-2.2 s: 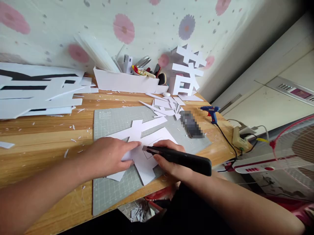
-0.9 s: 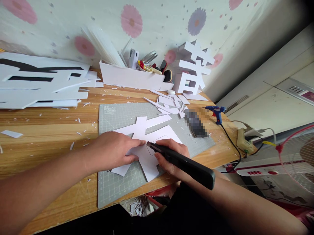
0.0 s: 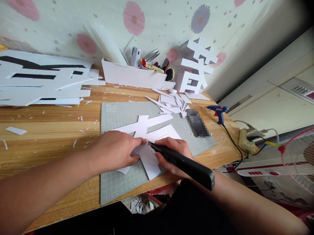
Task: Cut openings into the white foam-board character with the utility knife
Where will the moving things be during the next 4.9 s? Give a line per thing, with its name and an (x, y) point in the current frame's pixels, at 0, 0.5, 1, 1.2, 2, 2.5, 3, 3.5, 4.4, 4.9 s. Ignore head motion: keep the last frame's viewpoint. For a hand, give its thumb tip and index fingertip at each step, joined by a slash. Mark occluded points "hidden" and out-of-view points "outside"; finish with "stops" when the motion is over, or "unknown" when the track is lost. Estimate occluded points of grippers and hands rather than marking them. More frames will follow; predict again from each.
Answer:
black utility knife: (182, 163) (183, 169) (186, 172) (195, 172) (182, 167) (181, 168) (183, 174) (186, 177) (192, 180) (187, 172)
right hand: (156, 153)/(155, 149) (160, 157)/(157, 154) (161, 160)/(159, 157) (164, 157)/(163, 151) (157, 154)/(154, 148) (156, 156)/(155, 150) (158, 159)/(158, 157) (160, 161)/(160, 160) (165, 166)/(164, 167) (161, 167)/(160, 160)

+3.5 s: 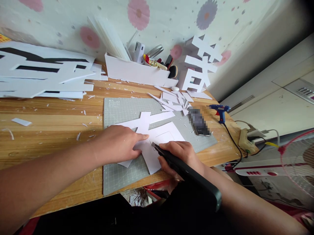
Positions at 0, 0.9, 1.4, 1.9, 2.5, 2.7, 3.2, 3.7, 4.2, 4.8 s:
black utility knife: (186, 172) (192, 175) (187, 168) (202, 145) (185, 134) (184, 134) (183, 134) (185, 136) (184, 135) (190, 134)
left hand: (137, 149)/(145, 139) (136, 148)/(145, 140) (134, 148)/(145, 138) (133, 148)/(144, 138) (133, 145)/(142, 144) (134, 145)/(145, 149) (134, 146)/(148, 150) (133, 147)/(151, 150) (130, 146)/(150, 149) (131, 145)/(148, 149)
right hand: (161, 156)/(161, 155) (166, 161)/(165, 162) (162, 161)/(162, 156) (167, 145)/(169, 140) (164, 147)/(162, 141) (163, 147)/(161, 141) (163, 147)/(161, 141) (165, 148)/(162, 144) (167, 147)/(164, 143) (172, 145)/(169, 141)

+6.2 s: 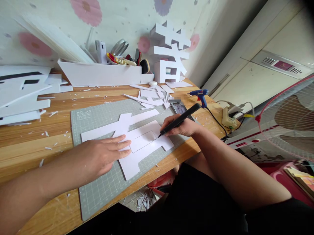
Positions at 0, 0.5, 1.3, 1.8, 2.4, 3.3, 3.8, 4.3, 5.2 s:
black utility knife: (180, 120) (181, 118) (182, 125) (180, 129) (179, 135) (180, 140) (179, 138) (181, 141) (185, 147)
left hand: (110, 154)/(132, 154) (111, 154)/(133, 154) (109, 155)/(132, 153) (110, 153)/(132, 153) (113, 154)/(133, 154) (116, 156)/(132, 154) (120, 156)/(133, 153) (119, 155)/(134, 153) (116, 155)/(134, 154)
right hand: (164, 137)/(161, 132) (167, 135)/(164, 131) (160, 129)/(159, 124) (157, 130)/(159, 126) (156, 133)/(159, 131) (158, 135)/(160, 135) (158, 135)/(160, 134) (158, 137)/(162, 137) (161, 143)/(170, 144)

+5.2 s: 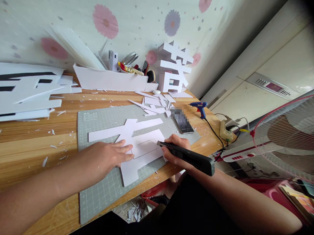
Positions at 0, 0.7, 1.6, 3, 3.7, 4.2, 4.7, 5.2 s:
black utility knife: (186, 155) (189, 158) (157, 125) (158, 129) (162, 129) (165, 128) (171, 126) (176, 124)
left hand: (117, 158)/(134, 159) (118, 158)/(135, 159) (119, 163)/(131, 159) (111, 160)/(132, 156) (110, 160)/(130, 158) (111, 159)/(130, 158) (111, 160)/(130, 157) (110, 157)/(130, 158)
right hand: (163, 150)/(172, 151) (164, 152)/(172, 153) (142, 141)/(142, 135) (143, 143)/(143, 138) (146, 141)/(147, 137) (150, 140)/(151, 136) (155, 139)/(155, 134) (159, 137)/(160, 133)

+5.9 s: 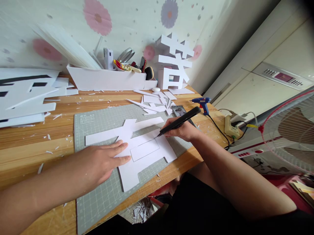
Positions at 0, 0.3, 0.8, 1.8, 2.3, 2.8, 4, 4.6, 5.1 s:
black utility knife: (179, 122) (180, 123) (188, 135) (185, 146) (184, 145) (196, 142) (168, 156) (171, 160) (176, 158)
left hand: (108, 160)/(129, 160) (107, 160)/(130, 159) (109, 161)/(130, 159) (112, 162)/(131, 159) (117, 161)/(131, 159) (119, 159)/(131, 157) (128, 161)/(133, 155) (128, 159)/(133, 155) (127, 159)/(131, 156)
right hand: (163, 136)/(164, 132) (164, 134)/(164, 130) (164, 135)/(166, 131) (161, 141)/(162, 137) (160, 141)/(162, 139) (165, 138)/(168, 138) (139, 152)/(141, 148) (143, 157)/(144, 154) (146, 160)/(148, 156)

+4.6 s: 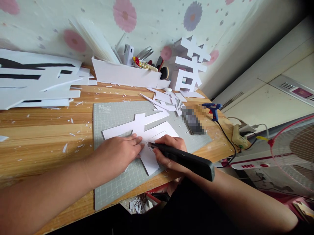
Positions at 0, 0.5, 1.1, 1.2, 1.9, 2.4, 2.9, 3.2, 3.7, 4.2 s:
black utility knife: (182, 158) (186, 157) (185, 128) (180, 128) (175, 132) (175, 134) (180, 134) (184, 133) (193, 134) (199, 133)
left hand: (138, 151)/(142, 148) (137, 151)/(140, 149) (127, 149)/(141, 152) (125, 148)/(140, 152) (124, 149)/(143, 152) (126, 149)/(143, 150) (124, 148)/(144, 150) (122, 147)/(142, 151) stops
right hand: (154, 151)/(156, 149) (158, 154)/(159, 151) (161, 136)/(162, 131) (158, 138)/(159, 134) (154, 142)/(155, 139) (154, 144)/(155, 141) (160, 143)/(162, 141) (164, 143)/(166, 141) (172, 144)/(175, 142) (179, 144)/(180, 141)

